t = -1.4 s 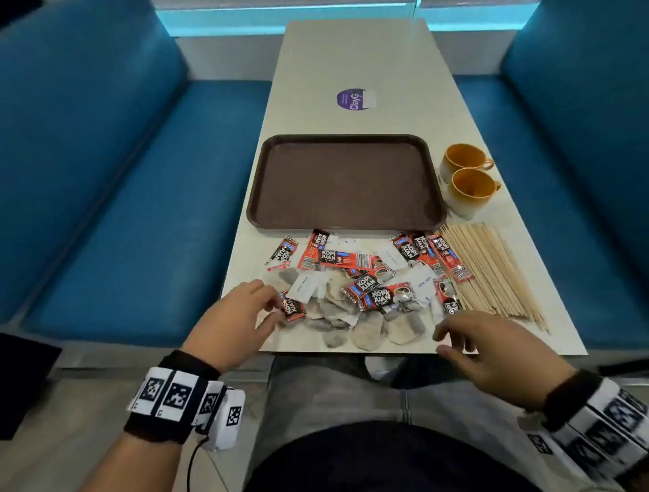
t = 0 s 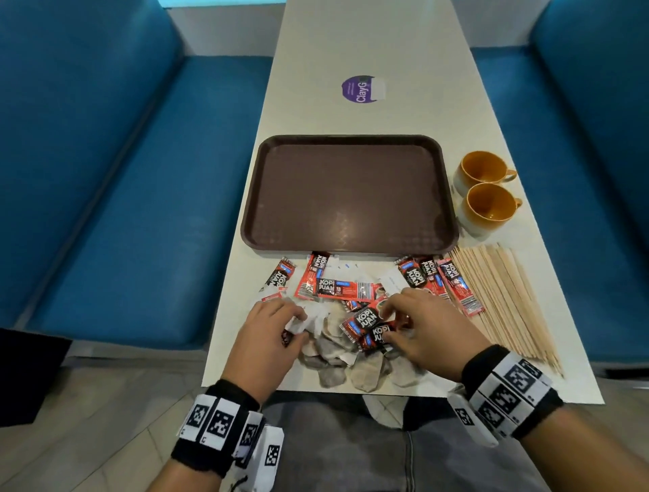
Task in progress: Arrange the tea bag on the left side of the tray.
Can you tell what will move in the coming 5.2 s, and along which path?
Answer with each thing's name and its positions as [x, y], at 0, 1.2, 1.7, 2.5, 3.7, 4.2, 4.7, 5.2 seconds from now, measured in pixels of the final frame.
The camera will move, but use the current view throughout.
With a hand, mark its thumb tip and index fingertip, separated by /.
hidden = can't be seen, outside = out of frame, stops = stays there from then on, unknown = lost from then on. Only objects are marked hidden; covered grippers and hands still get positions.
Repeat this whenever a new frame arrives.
tea bag: hidden hidden hidden [359, 326] [334, 325] [312, 326] [275, 300] [294, 304]
left hand: [303, 339]/[303, 322] [292, 327]/[310, 303] [343, 364]/[336, 342] [340, 338]/[338, 317] [329, 337]/[326, 337] [303, 327]/[306, 324] [269, 304]/[271, 304] [290, 307]/[285, 295]
right hand: [380, 333]/[378, 316] [384, 321]/[375, 295] [366, 374]/[393, 359] [361, 333]/[354, 329] [344, 331]/[342, 329] [364, 326]/[358, 328] [326, 335]/[337, 312] [348, 305]/[349, 308]

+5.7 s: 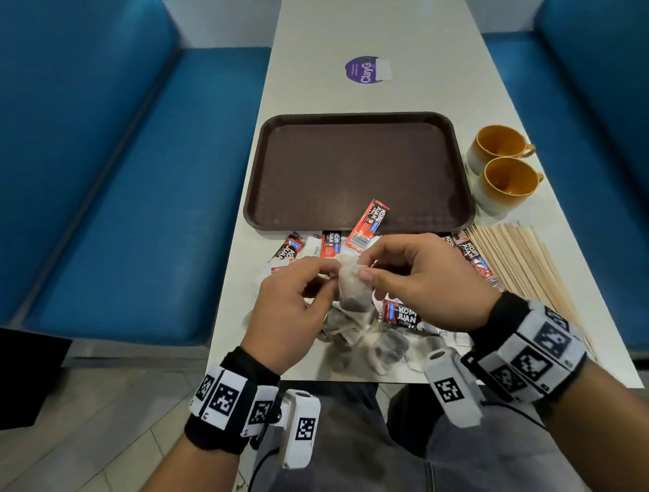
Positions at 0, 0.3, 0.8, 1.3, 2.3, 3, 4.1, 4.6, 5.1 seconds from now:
tea bag: [354, 287] [351, 285] [356, 287] [348, 254] [334, 195] [351, 151] [281, 146] [277, 128] [276, 125]
left hand: [332, 282]/[345, 271] [353, 293]/[343, 275] [352, 291]/[336, 260] [341, 282]/[328, 256] [284, 216]/[284, 204] [278, 237]/[302, 235] [267, 152]/[271, 148] [266, 129]/[269, 121] [270, 124]/[267, 116]
right hand: [362, 273]/[365, 276] [362, 272]/[363, 273] [357, 270]/[358, 270] [353, 243]/[356, 246] [334, 185]/[339, 184] [354, 146]/[357, 143] [354, 218]/[353, 211] unknown

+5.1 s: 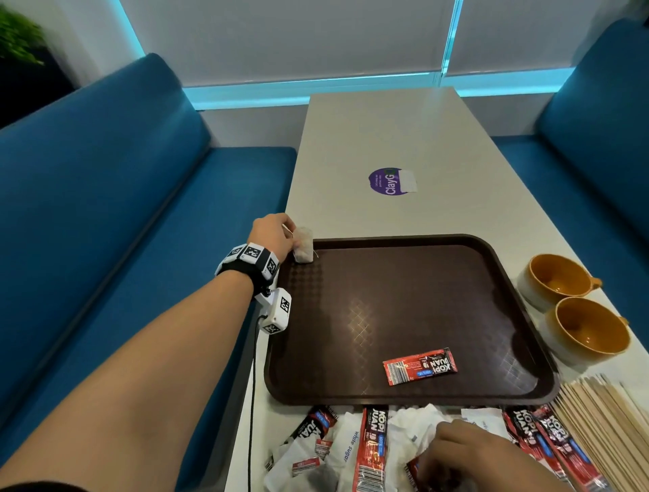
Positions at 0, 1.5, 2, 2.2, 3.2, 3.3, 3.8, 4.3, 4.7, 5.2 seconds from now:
tea bag: hidden hidden outside outside outside outside [414, 489] [418, 485] [415, 491] [412, 484]
left hand: [295, 241]/[293, 234] outside outside outside outside [413, 491]/[410, 488] [406, 485]/[395, 455] [409, 479]/[399, 465] [410, 467]/[408, 461] [397, 449]/[399, 448]
right hand: [417, 480]/outside outside outside outside/[459, 479] [443, 487]/[433, 487] [438, 491]/[428, 479] [427, 483]/[423, 474] [419, 460]/[416, 461] [424, 491]/[419, 473] outside/[404, 405]

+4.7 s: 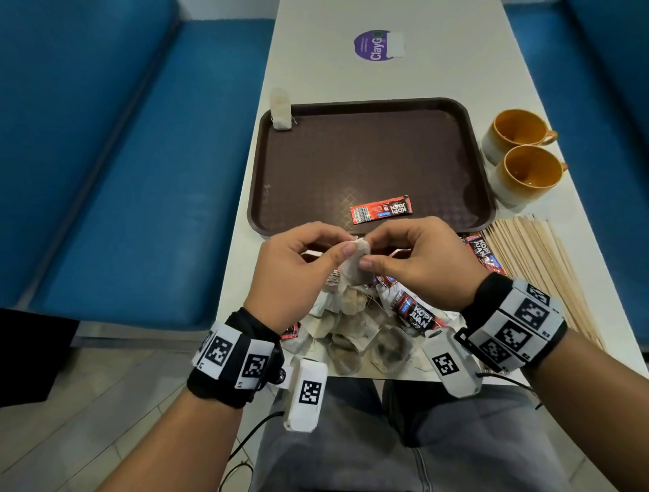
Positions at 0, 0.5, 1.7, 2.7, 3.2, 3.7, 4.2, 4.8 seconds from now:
tea bag: [355, 262] [351, 252] [278, 124] [278, 110] [279, 125] stops
tea bag: hidden hidden hidden hidden hidden hidden [318, 310] [323, 278]
left hand: [351, 244]/[351, 241] [341, 230]/[343, 229] [276, 109]/[274, 111] [268, 120]/[262, 113] [328, 336]/[326, 313] [324, 324]/[323, 326] [308, 289]/[299, 289] [314, 283]/[307, 281]
right hand: [361, 264]/[360, 252] [341, 298]/[351, 206] [372, 288]/[366, 279] [380, 281]/[374, 274] [358, 307]/[347, 299] [355, 329]/[350, 320] [359, 323]/[352, 328] [378, 254]/[368, 256]

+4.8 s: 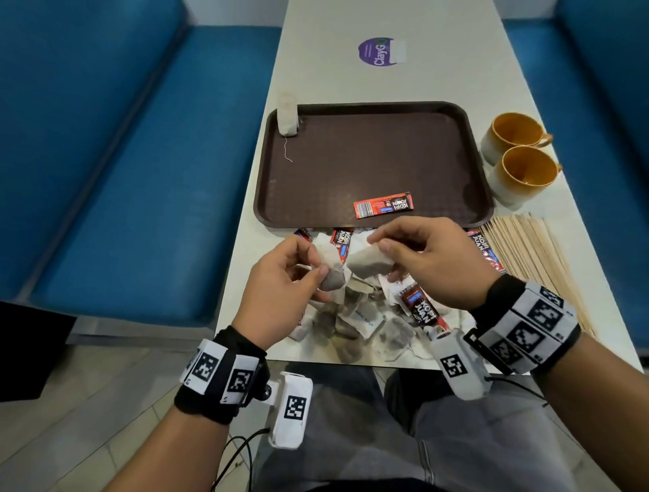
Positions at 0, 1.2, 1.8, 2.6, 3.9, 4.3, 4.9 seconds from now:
tea bag: [329, 266] [366, 270] [363, 269] [341, 258] [362, 268] [362, 265] [361, 261]
left hand: [320, 271]/[313, 268] [366, 274]/[351, 244] [367, 273]/[354, 236] [333, 249]/[329, 248] [347, 258]/[346, 254] [347, 256]/[348, 252] [350, 251]/[349, 245]
right hand: [383, 242]/[373, 243] [372, 262]/[370, 256] [366, 254]/[363, 250] [367, 270]/[369, 266] [365, 253]/[370, 252] [364, 252]/[374, 249] [362, 247]/[368, 228]

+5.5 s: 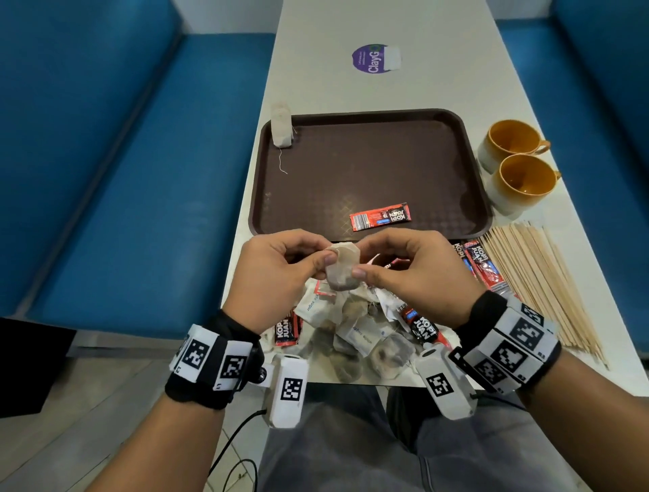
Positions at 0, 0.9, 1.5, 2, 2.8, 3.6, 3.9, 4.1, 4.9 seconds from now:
tea bag: [343, 266] [279, 140] [277, 139] [278, 142] [275, 143] [277, 151] stops
red coffee sachet: [380, 216] [380, 216] [378, 215] [375, 216] [399, 266] [438, 256] stops
left hand: [330, 257]/[331, 251] [276, 131]/[273, 131] [273, 130]/[267, 128] [274, 139]/[268, 128] [271, 160]/[264, 148] [354, 395]/[353, 360] [358, 361]/[355, 346] [303, 332]/[310, 325] [340, 347]/[340, 330]
right hand: [355, 273]/[355, 257] [340, 334]/[348, 333] [390, 222]/[382, 202] [384, 215]/[377, 196] [419, 268]/[409, 258] [386, 392]/[383, 355] [389, 395]/[382, 372] [386, 381]/[387, 380] [371, 303]/[368, 285]

